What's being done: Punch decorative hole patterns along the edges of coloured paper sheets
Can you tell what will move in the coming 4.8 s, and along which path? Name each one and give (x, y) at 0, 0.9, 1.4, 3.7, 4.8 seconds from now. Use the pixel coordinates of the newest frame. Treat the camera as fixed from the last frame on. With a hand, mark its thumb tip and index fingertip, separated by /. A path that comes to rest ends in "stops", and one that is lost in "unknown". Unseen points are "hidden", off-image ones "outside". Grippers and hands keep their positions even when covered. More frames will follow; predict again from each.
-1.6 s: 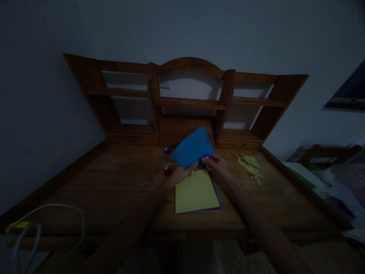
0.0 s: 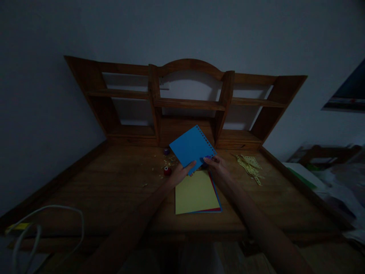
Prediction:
blue paper sheet: (192, 148) (188, 145) (184, 144) hidden (181, 142)
purple craft punch: (206, 160) (203, 160) (212, 156) (195, 167) (195, 167)
left hand: (194, 162)/(194, 162) (190, 157)/(189, 160) (187, 156)/(186, 155) unknown
right hand: (206, 159)/(207, 158) (202, 162)/(202, 159) (216, 150)/(211, 156) (198, 170)/(194, 165) (205, 163)/(203, 155)

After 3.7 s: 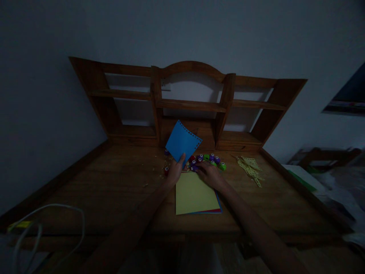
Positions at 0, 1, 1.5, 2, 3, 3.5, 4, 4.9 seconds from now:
right hand: (198, 170)/(195, 166) (206, 164)/(203, 156) (203, 167)/(200, 157) (204, 167)/(202, 159) (205, 170)/(195, 159) (223, 157)/(222, 151) (218, 162)/(217, 158) (213, 168)/(211, 160)

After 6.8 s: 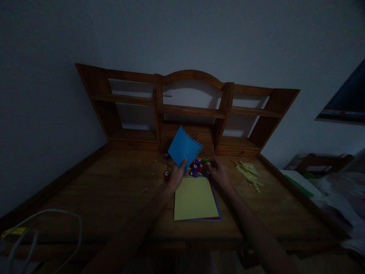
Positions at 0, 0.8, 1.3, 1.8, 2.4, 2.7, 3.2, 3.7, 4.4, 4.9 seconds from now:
green craft punch: (209, 167) (211, 163) (213, 161) (209, 163) (207, 162) (205, 161) (211, 159) (210, 158) (206, 162) (205, 162)

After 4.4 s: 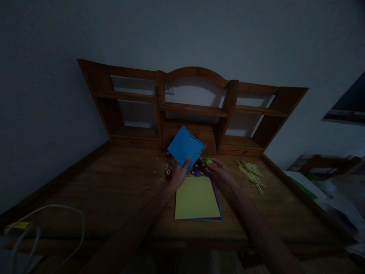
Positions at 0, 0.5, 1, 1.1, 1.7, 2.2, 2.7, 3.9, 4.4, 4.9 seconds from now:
blue paper sheet: (186, 148) (189, 148) (188, 149) (188, 149) (188, 149) (189, 150) (191, 151) (196, 152) stops
left hand: (190, 159)/(190, 160) (194, 161)/(193, 159) (193, 161)/(193, 162) (193, 162)/(193, 162) (193, 162)/(194, 162) (194, 163)/(195, 163) (195, 164)/(195, 166) (195, 166)/(193, 167) unknown

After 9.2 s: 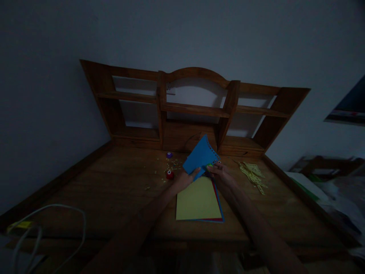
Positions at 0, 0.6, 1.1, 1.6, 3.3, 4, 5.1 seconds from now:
blue paper sheet: (201, 157) (198, 154) (195, 151) (193, 151) (189, 143) (187, 148) (179, 148)
green craft punch: (209, 167) (209, 166) (207, 164) (206, 166) hidden (203, 174) (203, 174)
left hand: (199, 169)/(197, 168) (201, 171)/(200, 168) (198, 168)/(197, 171) (198, 168)/(197, 173) (191, 160)/(188, 166) (187, 157)/(186, 161) (187, 157)/(185, 161)

